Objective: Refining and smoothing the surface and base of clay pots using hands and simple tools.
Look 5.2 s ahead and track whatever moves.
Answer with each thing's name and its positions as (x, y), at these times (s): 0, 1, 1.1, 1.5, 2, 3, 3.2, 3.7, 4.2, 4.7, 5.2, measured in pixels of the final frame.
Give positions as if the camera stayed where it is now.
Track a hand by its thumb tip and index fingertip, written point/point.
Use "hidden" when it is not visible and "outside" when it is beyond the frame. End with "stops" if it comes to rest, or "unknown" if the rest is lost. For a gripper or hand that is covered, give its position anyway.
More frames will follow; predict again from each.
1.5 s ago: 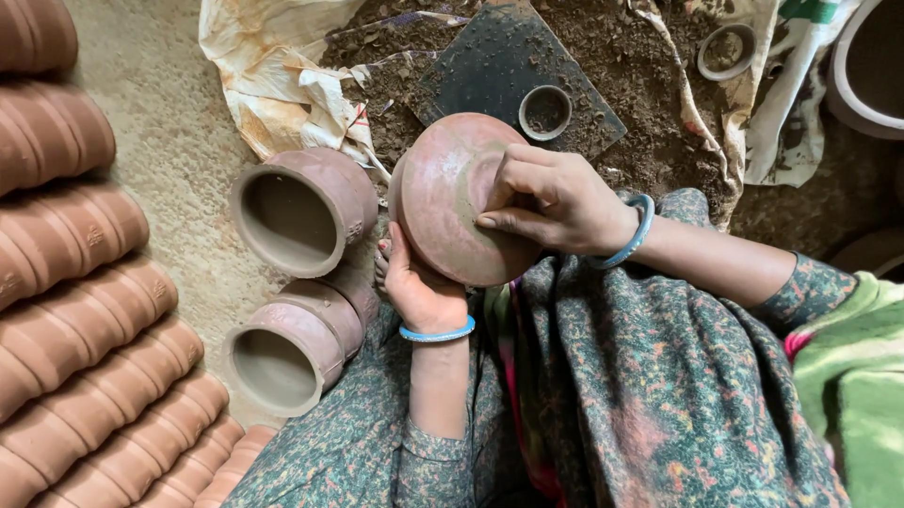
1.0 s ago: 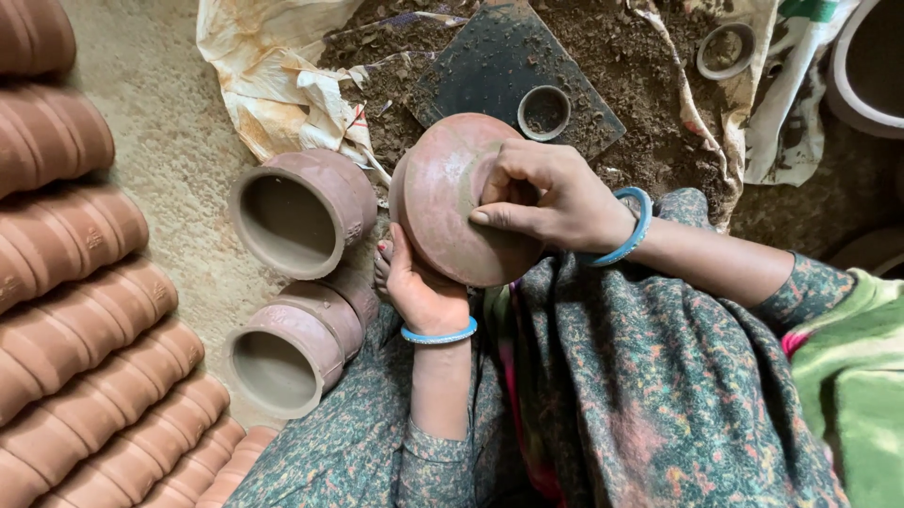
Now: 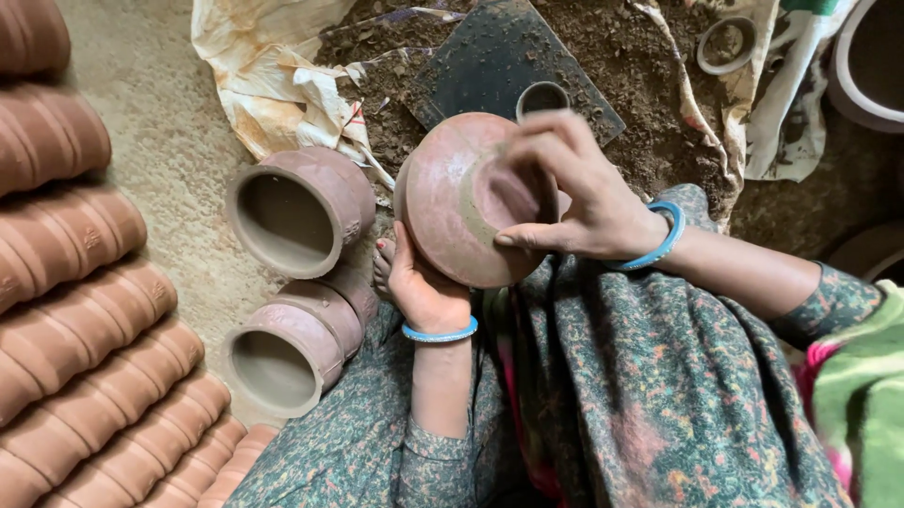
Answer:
round pinkish clay pot: (475, 200) (485, 209) (486, 209) (497, 211) (496, 208) (483, 208) (484, 210) (490, 204) (494, 198) (470, 185) (482, 196)
left hand: (398, 228)/(415, 203) (403, 222)/(396, 211) (402, 223)/(391, 219) (407, 219)/(386, 224) (408, 216)/(385, 217) (395, 226)/(384, 225) (399, 225)/(381, 227) (405, 223)/(387, 221) (405, 226)/(418, 202) (384, 229)/(400, 188) (390, 223)/(412, 183)
right hand: (504, 243)/(509, 167) (519, 264)/(492, 127) (514, 262)/(493, 124) (509, 169)/(509, 113) (512, 170)/(511, 110) (498, 248)/(493, 122) (498, 217)/(496, 115) (518, 169)/(515, 118) (457, 241)/(420, 209) (541, 232)/(524, 110) (585, 131)/(532, 101)

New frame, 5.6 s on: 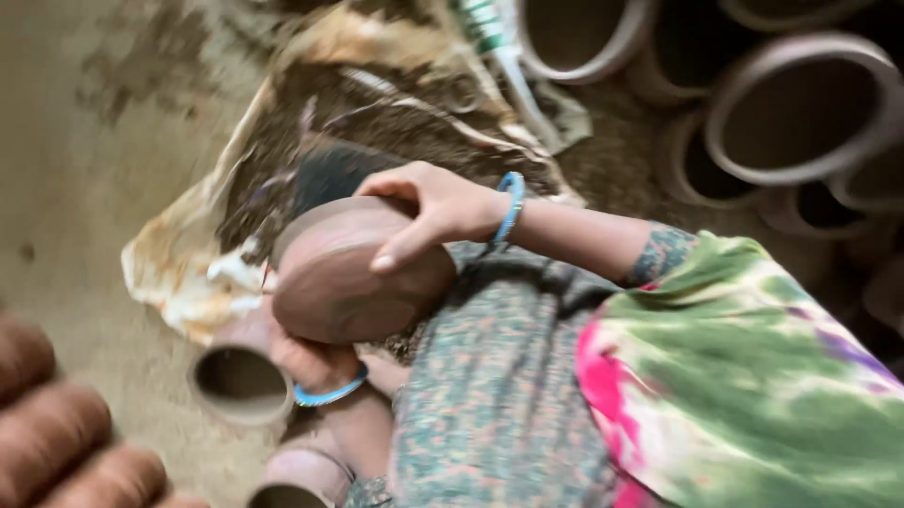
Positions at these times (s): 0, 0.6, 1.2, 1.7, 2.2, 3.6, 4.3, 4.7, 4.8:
round pinkish clay pot: (362, 270) (427, 160) hidden hidden hidden hidden hidden hidden hidden
round pinkish clay pot: (244, 370) (244, 370) (244, 370) (244, 370) (244, 370) (244, 370) (244, 370) (278, 246) (266, 258)
metal ring scraper: (463, 133) (463, 133) (463, 133) (463, 133) (463, 133) (510, 138) (569, 125) (428, 211) (399, 229)
dark square metal plate: (343, 179) (343, 179) (343, 179) (343, 179) (343, 179) (449, 138) (366, 143) stops
left hand: (266, 314)/(270, 281) (137, 496)/(166, 461) outside unknown
right hand: (382, 264)/(347, 216) (419, 166)/(422, 138) (454, 143)/(454, 121) (492, 177)/(484, 162) (504, 204)/(490, 193) (532, 158)/(514, 121) (591, 134)/(596, 114) (429, 184)/(420, 155) (418, 232)/(397, 199)

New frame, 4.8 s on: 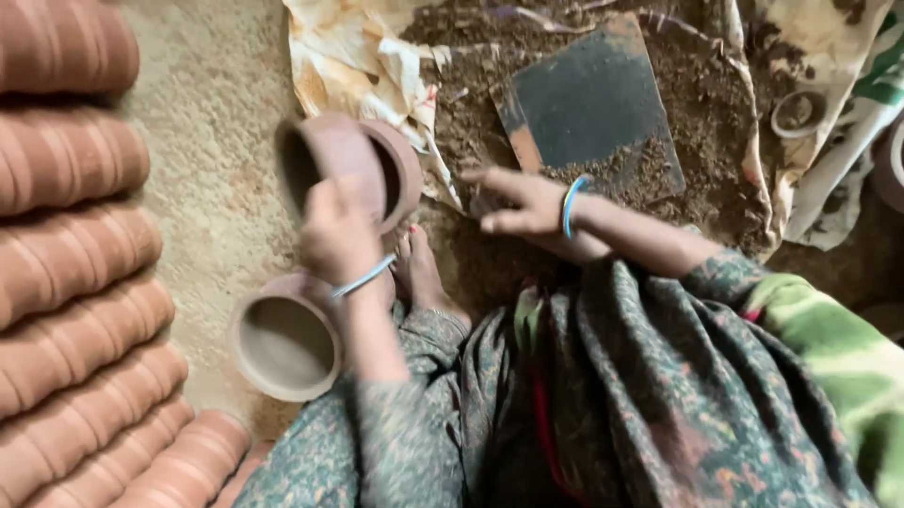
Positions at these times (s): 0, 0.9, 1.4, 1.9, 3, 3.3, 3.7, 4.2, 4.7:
round pinkish clay pot: (331, 176) (456, 160) (555, 102) (574, 119) (577, 117) (587, 118) (582, 116) (569, 121) (585, 119)
metal ring scraper: (482, 202) (617, 111) (745, 92) (551, 9) (665, 104) (575, 18) (632, 85) (643, 85) (588, 38)
left hand: (340, 179)/(343, 190) (366, 173)/(396, 143) (598, 162)/(582, 155) (563, 196)/(562, 167) (607, 168)/(606, 158) (590, 205)/(572, 168) (604, 187)/(579, 186) (612, 168)/(615, 131) (629, 177)/(631, 184)
right hand: (490, 211)/(475, 165) (646, 100)/(626, 122) (756, 118)/(726, 95) (543, 66)/(532, 22) (660, 139)/(681, 81) (570, 73)/(565, 20) (650, 115)/(663, 69) (671, 110)/(669, 60) (637, 44)/(604, 31)

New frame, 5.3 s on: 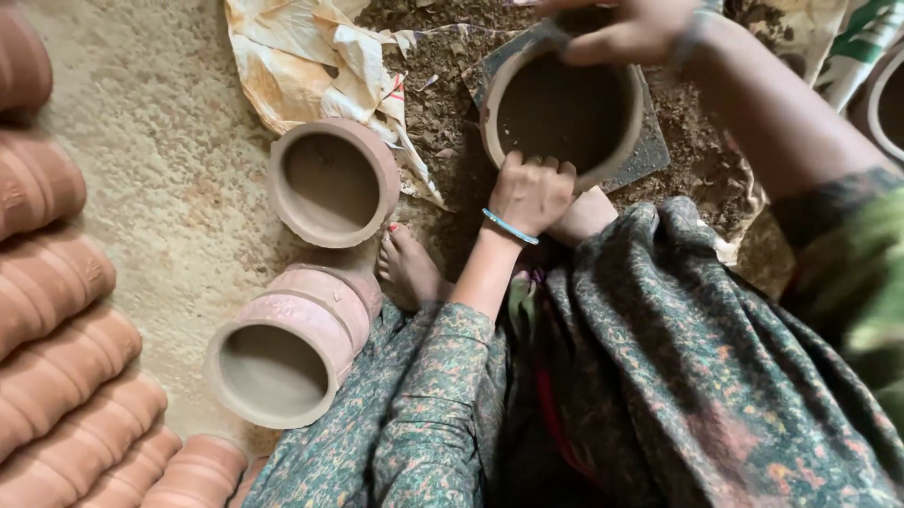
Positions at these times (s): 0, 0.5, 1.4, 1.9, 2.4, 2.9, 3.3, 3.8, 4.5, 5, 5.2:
metal ring scraper: (579, 24) (635, 71) (532, 41) (639, 81) (557, 22) (601, 61) (639, 93) (637, 28) (478, 105) (621, 49) (628, 113)
left hand: (565, 178)/(558, 183) (575, 181)/(563, 192) (527, 183)/(521, 168) (565, 185)/(553, 182) (552, 182)/(556, 181) (558, 190)/(553, 189) (563, 187)/(557, 187) (573, 188)/(554, 167) (562, 182)/(556, 183) (560, 179)/(554, 180) (565, 173)/(561, 178)
right hand: (573, 68)/(543, 23) (631, 104)/(621, 46) (535, 65)/(503, 24) (635, 91)/(638, 44) (563, 26)/(533, 15) (504, 128)/(470, 114) (633, 112)/(631, 63) (655, 48)/outside (491, 101)/(460, 83) (620, 86)/(601, 17) (620, 131)/(630, 71)

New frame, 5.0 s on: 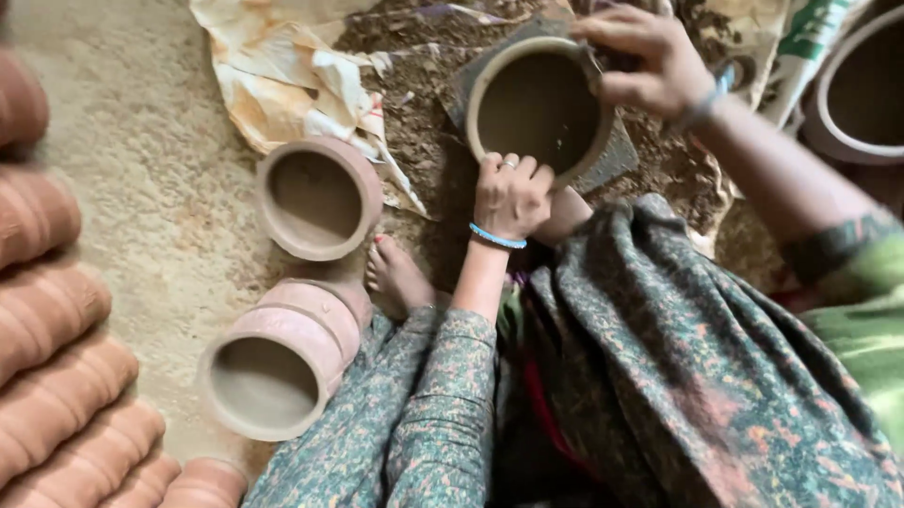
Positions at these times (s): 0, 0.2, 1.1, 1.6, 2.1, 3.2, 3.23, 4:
metal ring scraper: (596, 59) (608, 118) (533, 88) (492, 71) (605, 106) (624, 113) (623, 101) (578, 57)
left hand: (549, 184)/(543, 185) (553, 178)/(550, 183) (555, 192)/(535, 187) (545, 189)/(539, 184) (552, 178)/(544, 184) (558, 175)/(558, 174) (559, 176)/(559, 173) (580, 160)/(583, 122)
right hand: (597, 93)/(575, 31) (602, 135)/(606, 78) (482, 63)/(466, 51) (501, 101)/(460, 81) (597, 128)/(600, 75) (612, 132)/(625, 80) (615, 123)/(625, 71) (584, 67)/(562, 38)

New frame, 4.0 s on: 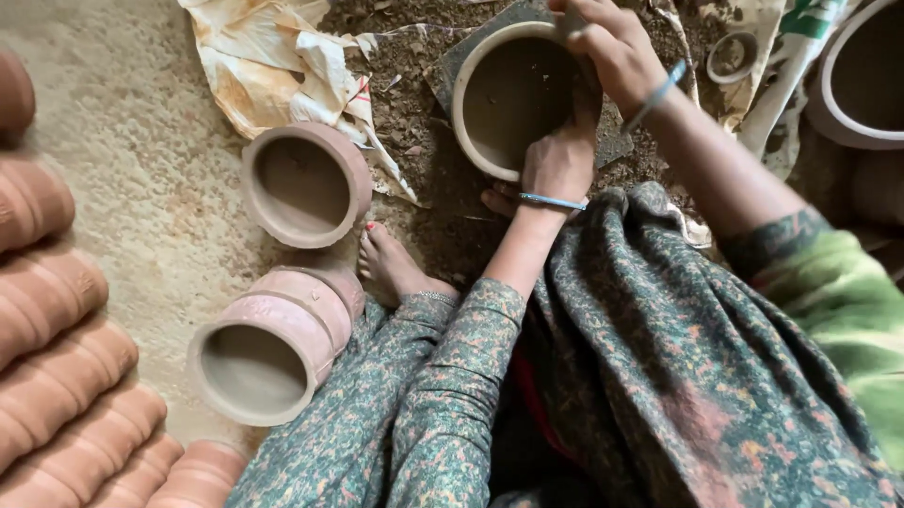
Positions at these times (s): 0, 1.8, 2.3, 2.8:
round pinkish clay pot: (527, 102) (535, 60) stops
metal ring scraper: (572, 27) (647, 48) (671, 40) (636, 63)
left hand: (577, 141)/(579, 98) (425, 427)/(418, 321) (243, 346)/(219, 313) unknown
right hand: (578, 39)/(554, 6) (646, 74)/(653, 6) (664, 74)/(666, 10) (632, 97)/(631, 34)

